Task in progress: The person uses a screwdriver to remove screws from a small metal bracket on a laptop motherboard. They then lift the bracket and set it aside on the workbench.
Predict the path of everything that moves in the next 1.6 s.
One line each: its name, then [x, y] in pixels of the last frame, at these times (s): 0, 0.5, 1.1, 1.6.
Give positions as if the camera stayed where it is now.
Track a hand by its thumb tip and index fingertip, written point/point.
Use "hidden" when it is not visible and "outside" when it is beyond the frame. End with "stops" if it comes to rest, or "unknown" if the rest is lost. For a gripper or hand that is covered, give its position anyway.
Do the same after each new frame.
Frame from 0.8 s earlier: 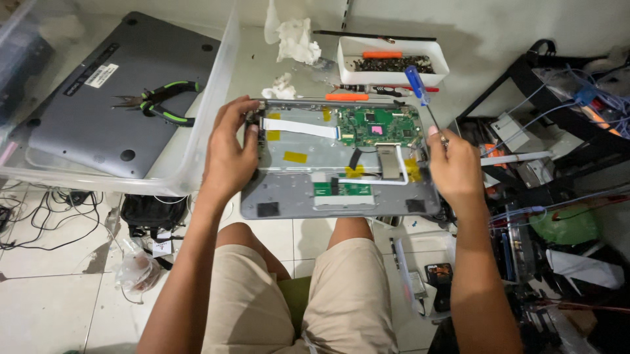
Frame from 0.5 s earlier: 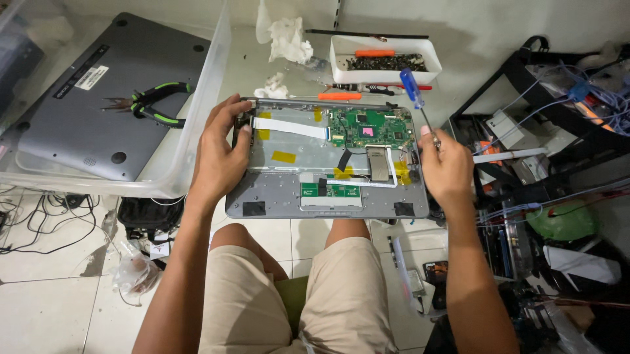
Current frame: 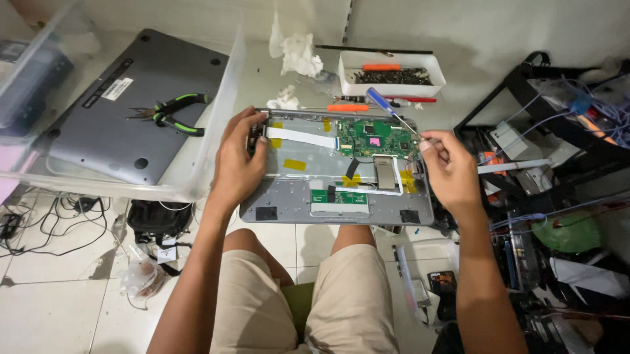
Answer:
blue-handled screwdriver: [392, 112] [428, 117] [418, 124] [421, 123]
left hand: [262, 140]/[264, 115] [259, 137]/[263, 111] [272, 132]/[266, 111] [325, 90]/[331, 78]
right hand: [425, 145]/[423, 135] [452, 142]/[453, 140] [435, 135]/[435, 143] [430, 129]/[433, 136]

